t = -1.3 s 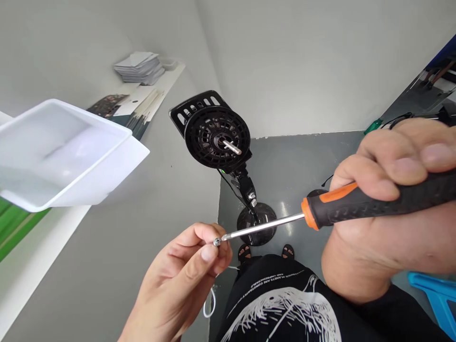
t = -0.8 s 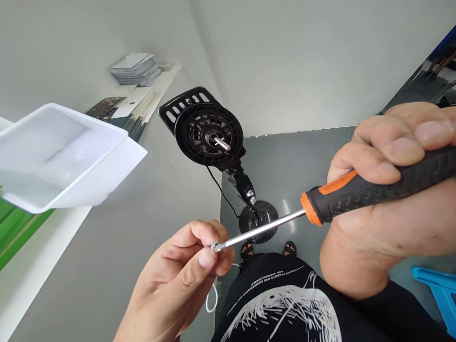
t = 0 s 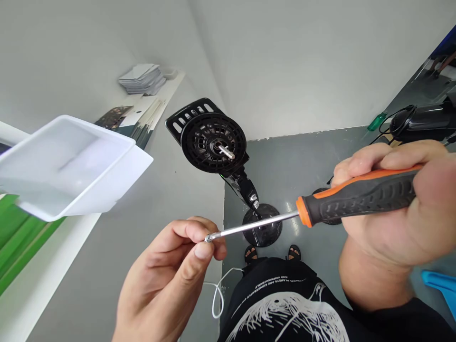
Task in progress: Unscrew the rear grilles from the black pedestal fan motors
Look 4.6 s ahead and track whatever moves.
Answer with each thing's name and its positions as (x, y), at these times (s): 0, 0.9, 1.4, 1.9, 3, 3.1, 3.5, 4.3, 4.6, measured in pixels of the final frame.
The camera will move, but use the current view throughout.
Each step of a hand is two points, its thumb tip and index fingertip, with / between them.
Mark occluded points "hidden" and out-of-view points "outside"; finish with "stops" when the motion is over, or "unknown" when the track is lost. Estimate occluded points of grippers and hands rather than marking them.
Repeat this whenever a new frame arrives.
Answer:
orange and black screwdriver: (324, 207) (321, 208) (317, 212) (310, 219) (279, 153) (276, 151) (270, 152) (270, 144) (271, 138)
small silver screw: (209, 238) (211, 236) (218, 234) (232, 221) (219, 124) (215, 122) (208, 124) (201, 123) (200, 123)
left hand: (221, 237)/(210, 247) (219, 232)/(210, 243) (221, 232)/(218, 242) (187, 118)/(184, 117) (193, 115)/(191, 122) (194, 115)/(190, 123) (198, 115)/(192, 121) (205, 115)/(202, 123) (206, 114)/(202, 126)
right hand: outside/(395, 187) (374, 197)/(364, 181) (348, 216)/(352, 187) (338, 219)/(338, 207) (293, 173)/(321, 160) (291, 173)/(319, 160) (286, 168)/(312, 153) (298, 170)/(315, 126) (293, 154)/(325, 125)

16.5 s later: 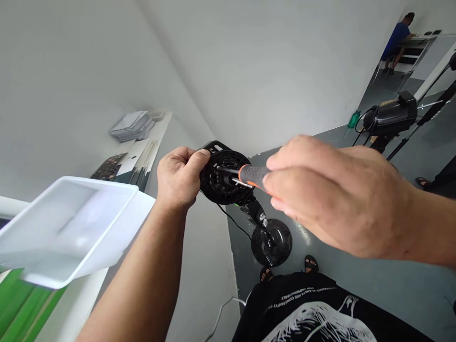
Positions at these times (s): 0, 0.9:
orange and black screwdriver: (249, 176) (265, 168)
right hand: (283, 182)/(268, 191) (287, 174)/(288, 165)

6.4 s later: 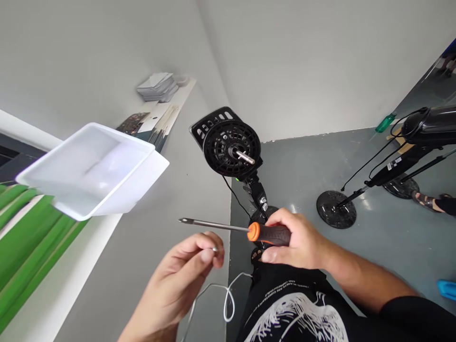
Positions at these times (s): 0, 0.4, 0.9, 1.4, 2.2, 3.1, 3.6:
orange and black screwdriver: (256, 232) (293, 234) (292, 240) (292, 240) (293, 227) (294, 218) (291, 206)
small silver screw: (214, 250) (191, 251) (198, 249) (195, 258) (202, 247) (218, 222) (232, 169)
left hand: (207, 250)/(210, 260) (192, 253)/(191, 257) (199, 251)/(195, 257) (193, 257)/(190, 261) (201, 246)/(196, 250) (223, 218)/(220, 225) (189, 149)/(176, 140)
right hand: (257, 255)/(268, 233) (318, 239)/(312, 226) (317, 242)/(312, 231) (315, 237)/(311, 227) (316, 228)/(311, 214) (317, 229)/(328, 209) (308, 233)/(324, 215)

